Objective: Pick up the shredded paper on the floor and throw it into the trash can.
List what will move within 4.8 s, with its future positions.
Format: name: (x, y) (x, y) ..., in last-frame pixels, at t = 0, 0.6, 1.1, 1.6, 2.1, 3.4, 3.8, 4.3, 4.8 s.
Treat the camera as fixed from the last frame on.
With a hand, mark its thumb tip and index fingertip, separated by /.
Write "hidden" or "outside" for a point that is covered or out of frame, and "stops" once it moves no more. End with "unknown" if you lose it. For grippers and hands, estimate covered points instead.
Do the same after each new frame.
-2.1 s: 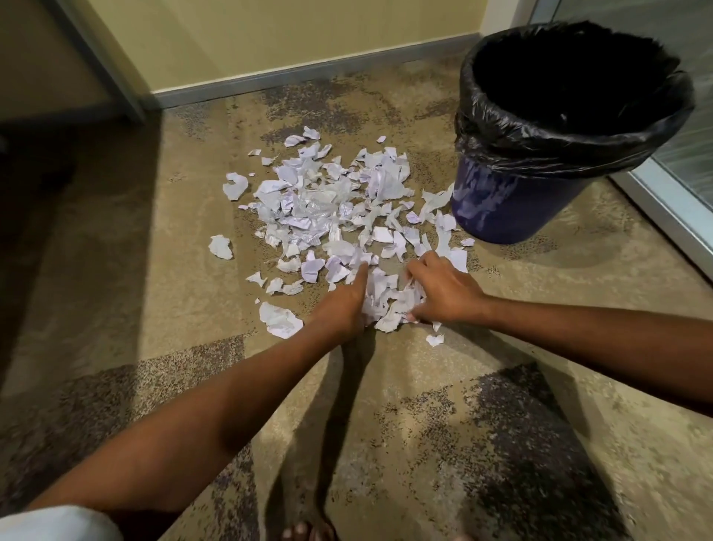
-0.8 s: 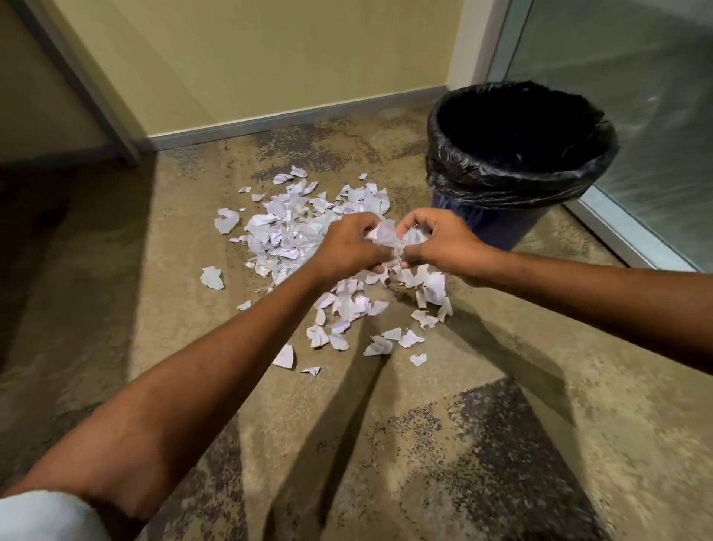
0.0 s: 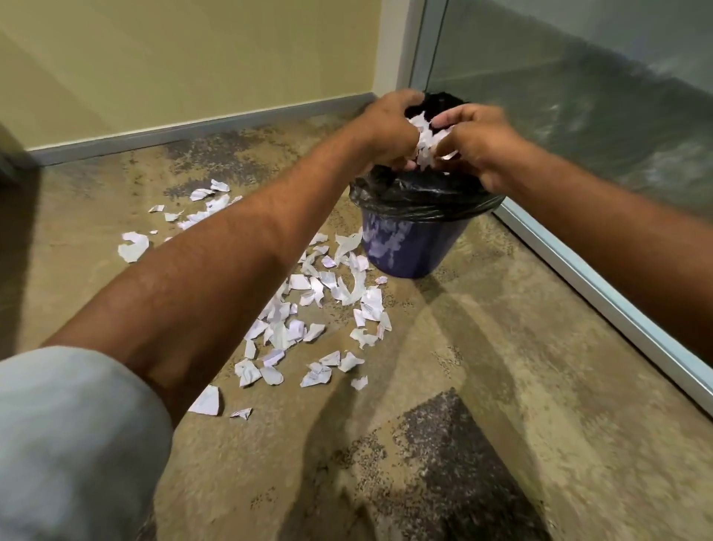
handful of torn white paper: (278, 340) (278, 340) (278, 340) (278, 340) (301, 367) (269, 353) (266, 352) (283, 299) (382, 129)
left hand: (414, 153)/(421, 103) (370, 141)/(377, 118) (292, 280)/(302, 278) (189, 404)/(213, 379) (213, 408)/(223, 397) (218, 391)/(213, 387) (264, 367)/(259, 349) (273, 302)/(271, 294) (379, 134)/(374, 121)
right hand: (438, 160)/(433, 131) (439, 137)/(430, 123) (337, 289)/(331, 284) (364, 387)/(327, 353) (319, 398)/(315, 365) (282, 376)/(286, 323) (259, 374)/(256, 355) (287, 313)/(272, 289) (387, 148)/(385, 113)

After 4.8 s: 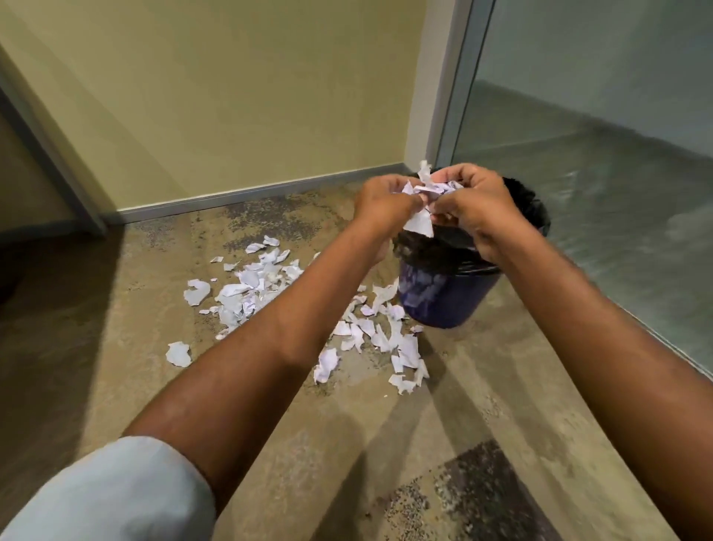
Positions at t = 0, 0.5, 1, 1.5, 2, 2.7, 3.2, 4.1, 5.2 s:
handful of torn white paper: (426, 199) (466, 205) hidden hidden hidden hidden hidden hidden hidden
handful of torn white paper: (403, 351) (403, 351) (403, 351) (404, 351) (390, 348) (380, 335) (363, 333) (380, 248) (450, 227)
left hand: (429, 205)/(425, 194) (480, 172)/(475, 182) (414, 205)/(416, 205) (353, 357)/(348, 335) (334, 359)/(334, 350) (366, 347)/(358, 320) (359, 338)/(357, 331) (374, 256)/(371, 249) (444, 205)/(451, 191)
right hand: (434, 215)/(432, 188) (477, 208)/(481, 182) (440, 217)/(443, 211) (390, 390)/(410, 335) (387, 372)/(392, 344) (374, 364)/(398, 309) (366, 346)/(361, 328) (379, 270)/(377, 243) (456, 202)/(468, 181)

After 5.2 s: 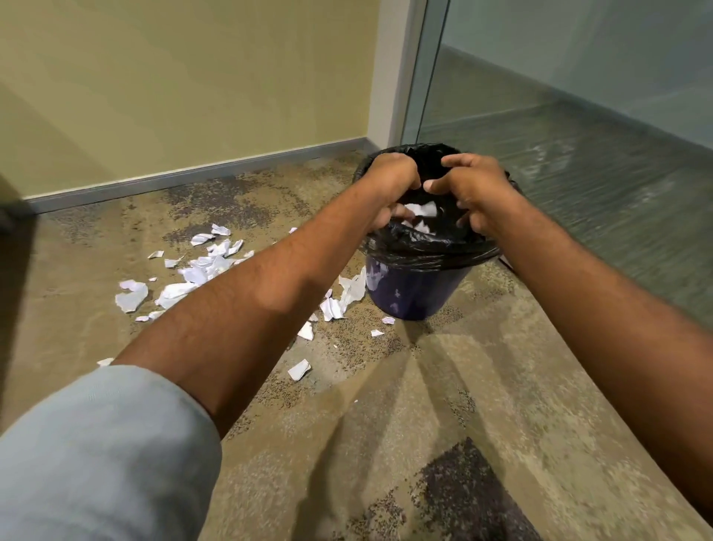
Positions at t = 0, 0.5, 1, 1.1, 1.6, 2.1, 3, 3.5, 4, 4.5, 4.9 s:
handful of torn white paper: (350, 290) (350, 290) (350, 290) (350, 290) (350, 290) (350, 290) (345, 295) (349, 297) (355, 294) (354, 301) (360, 323)
left hand: (411, 191)/(419, 174) (367, 215)/(376, 215) (308, 371)/(307, 354) (310, 378)/(307, 362) (318, 350)/(323, 348) (332, 344)/(337, 347) (318, 318)/(329, 309) (327, 321)/(338, 312) (363, 304)/(347, 293) (346, 304)/(343, 306) (353, 327)/(351, 327)
right hand: (425, 186)/(437, 161) (384, 235)/(384, 235) (370, 402)/(371, 414) (367, 405)/(373, 413) (357, 396)/(358, 400) (390, 352)/(386, 350) (384, 336)/(379, 341) (391, 327)/(395, 314) (383, 329)/(378, 319) (360, 333)/(361, 333) (363, 332)/(362, 325)

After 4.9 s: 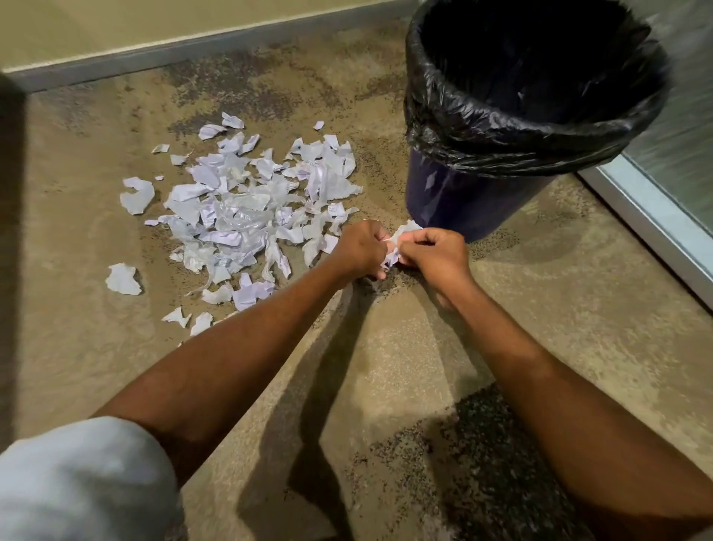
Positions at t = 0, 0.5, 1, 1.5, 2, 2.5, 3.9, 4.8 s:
handful of torn white paper: (397, 242) (363, 152) (552, 0) hidden hidden hidden hidden hidden
small square paper scrap: hidden (370, 232) (370, 232) (370, 232) (370, 232) (373, 229) (478, 125) hidden
left hand: (388, 247)/(386, 247) (357, 165)/(368, 156) (516, 45)/(537, 33) outside/(511, 8) (406, 9)/(419, 46) (378, 217)/(374, 210) (441, 129)/(446, 121) (246, 90)/(247, 95)
right hand: (400, 253)/(400, 245) (378, 153)/(377, 138) (544, 45)/(559, 25) (567, 45)/(568, 33) (519, 162)/(519, 180) (448, 252)/(443, 250) (498, 95)/(491, 111) outside

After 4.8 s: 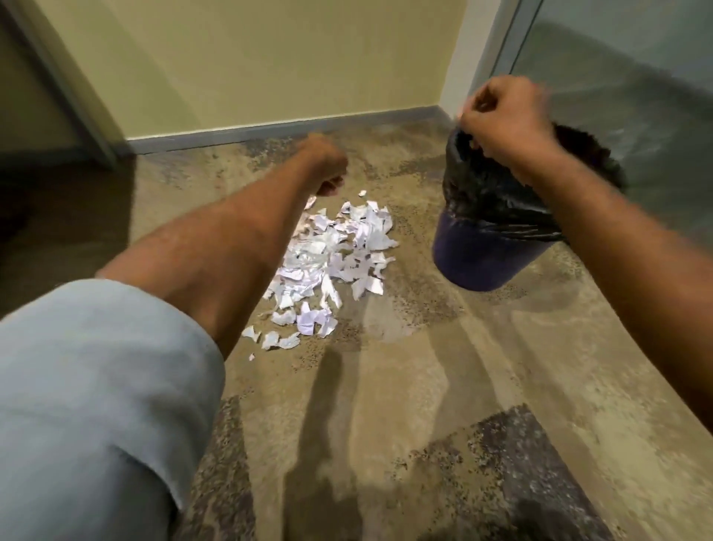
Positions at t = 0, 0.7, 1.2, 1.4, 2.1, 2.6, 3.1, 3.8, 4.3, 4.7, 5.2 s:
handful of torn white paper: (296, 327) (301, 324) (286, 322) (286, 319) (388, 164) (583, 67) (531, 171) hidden hidden hidden hidden
handful of torn white paper: hidden (311, 283) (311, 283) (311, 283) (311, 283) (311, 283) (311, 283) (311, 283) (311, 283) (311, 283) (331, 283)
left hand: (337, 171)/(339, 175) (276, 370)/(263, 317) (270, 337)/(271, 315) (280, 339)/(276, 329) (381, 185)/(381, 175) (574, 79)/(575, 84) (518, 139)/(534, 120) (300, 236)/(300, 224) (251, 372)/(251, 358) (235, 334)/(235, 334) (214, 300)/(217, 299)
right hand: (461, 114)/(466, 111) (325, 339)/(315, 299) (290, 357)/(287, 306) (289, 339)/(288, 317) (386, 184)/(390, 166) (562, 97)/(586, 64) (544, 176)/(543, 145) (361, 225)/(361, 215) (323, 300)/(315, 301) (333, 277)/(338, 266) (331, 306)/(345, 266)

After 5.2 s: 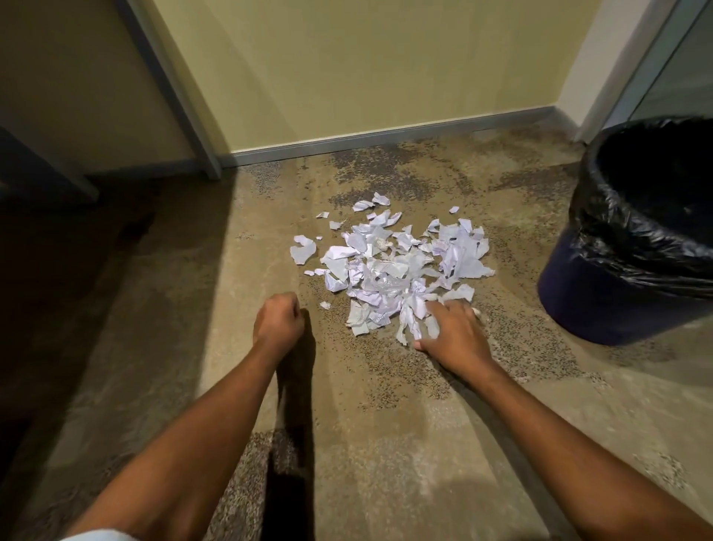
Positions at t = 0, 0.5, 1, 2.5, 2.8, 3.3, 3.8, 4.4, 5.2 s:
handful of torn white paper: (414, 316) (383, 321) (391, 317) (626, 226) stops
handful of torn white paper: hidden hidden (453, 294) (453, 294) (453, 294) (453, 294) (444, 303) (411, 290) (440, 238)
left hand: (292, 319)/(295, 318) (364, 323)/(364, 317) (382, 327)/(381, 322) (678, 157)/(687, 138) (615, 143)/(622, 135) (486, 256)/(481, 249) (395, 318)/(388, 289) (384, 304)/(397, 269) (429, 256)/(433, 231)
right hand: (412, 342)/(431, 297) (381, 346)/(397, 305) (385, 336)/(386, 306) outside outside (513, 236)/(512, 236) (472, 347)/(506, 289) (414, 323)/(431, 286) (442, 254)/(440, 222)

